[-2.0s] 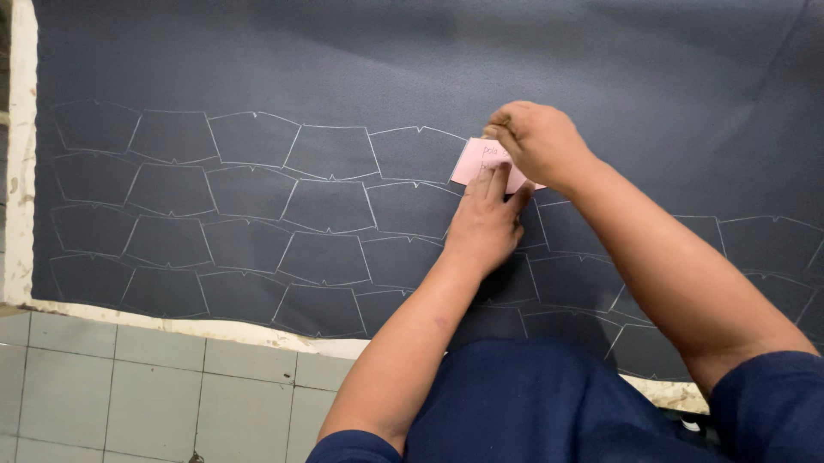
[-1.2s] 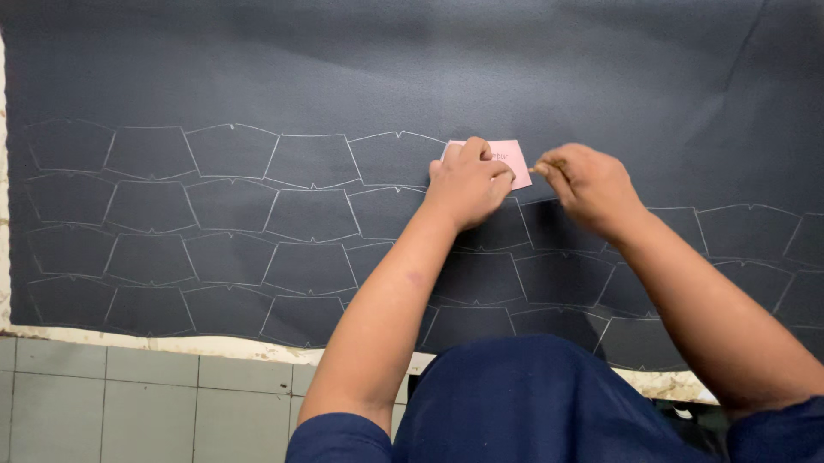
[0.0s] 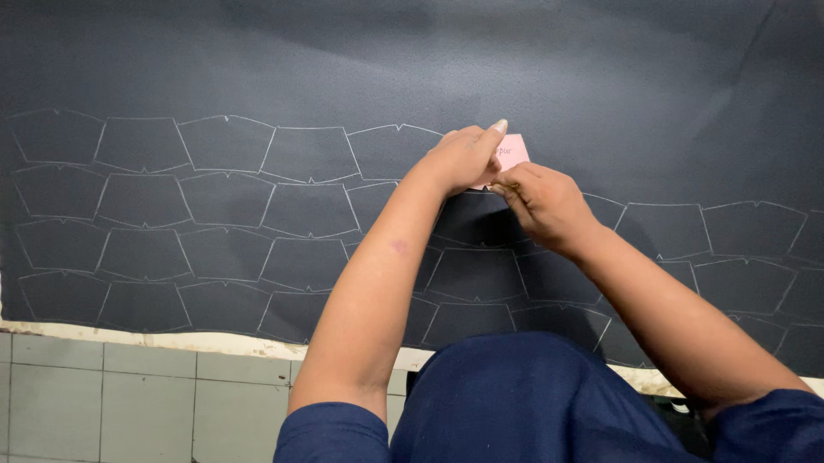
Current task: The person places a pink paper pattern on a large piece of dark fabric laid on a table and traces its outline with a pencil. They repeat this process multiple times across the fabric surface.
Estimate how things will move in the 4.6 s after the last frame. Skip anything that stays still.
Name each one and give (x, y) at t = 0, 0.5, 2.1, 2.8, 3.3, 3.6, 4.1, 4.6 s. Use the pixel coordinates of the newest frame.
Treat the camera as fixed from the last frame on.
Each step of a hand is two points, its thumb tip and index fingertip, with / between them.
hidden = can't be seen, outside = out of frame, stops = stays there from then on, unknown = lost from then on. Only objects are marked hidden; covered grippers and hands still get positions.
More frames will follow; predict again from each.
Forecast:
pink paper pattern: (492, 161) (493, 160) (493, 162) (565, 159) (558, 155) (562, 159) stops
short pencil: (493, 186) hidden hidden (639, 138) (634, 137) (627, 139) stops
left hand: (502, 124)/(494, 166) (496, 115)/(495, 157) (492, 187)/(479, 138) (477, 172)/(455, 129) (508, 173)/(496, 128) (522, 181)/(516, 137) (523, 171)/(518, 146) (525, 173)/(518, 151)
right hand: (495, 190)/(501, 188) (473, 195)/(468, 186) unknown

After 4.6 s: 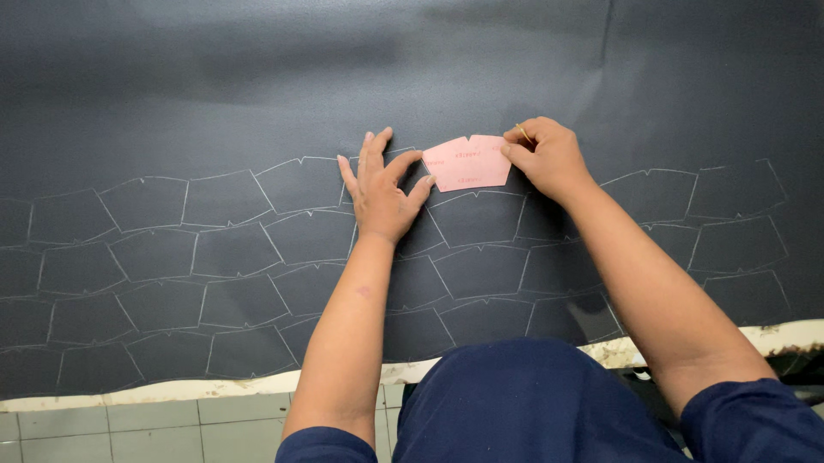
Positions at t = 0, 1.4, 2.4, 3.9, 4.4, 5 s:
short pencil: (524, 132) (512, 122) (421, 143) (517, 133) (522, 150) (482, 188)
left hand: (433, 180)/(422, 160) (479, 195)/(475, 185) (506, 217)/(496, 192) (497, 208)/(489, 175) (473, 175)/(487, 172) (465, 149)/(476, 160)
right hand: (506, 146)/(510, 138) (500, 137)/(504, 126) (415, 145)/(419, 143) (515, 130)/(518, 130) (522, 148)/(524, 147) (484, 189)/(485, 185)

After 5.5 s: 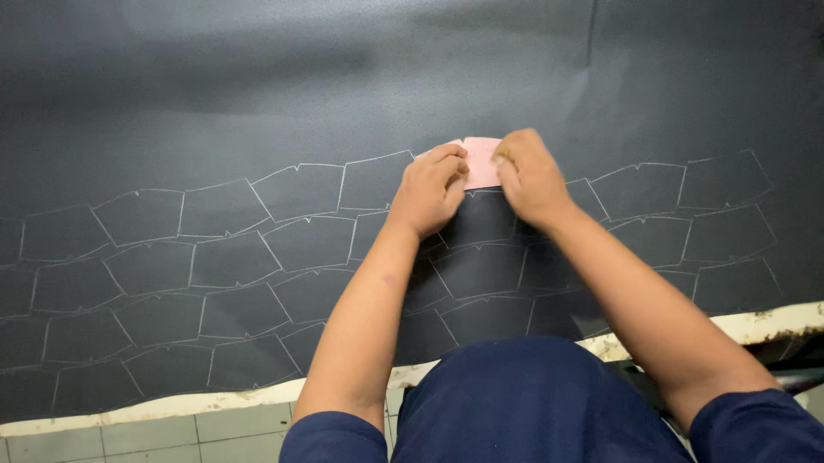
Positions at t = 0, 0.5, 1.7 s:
pink paper pattern: (466, 165) (486, 153) (543, 154)
short pencil: (518, 165) (558, 142) hidden
left hand: (462, 178)/(464, 171) (452, 180)/(438, 145) (497, 184)/(497, 177)
right hand: (495, 163)/(494, 151) (531, 150)/(541, 147) (577, 159)/(580, 146)

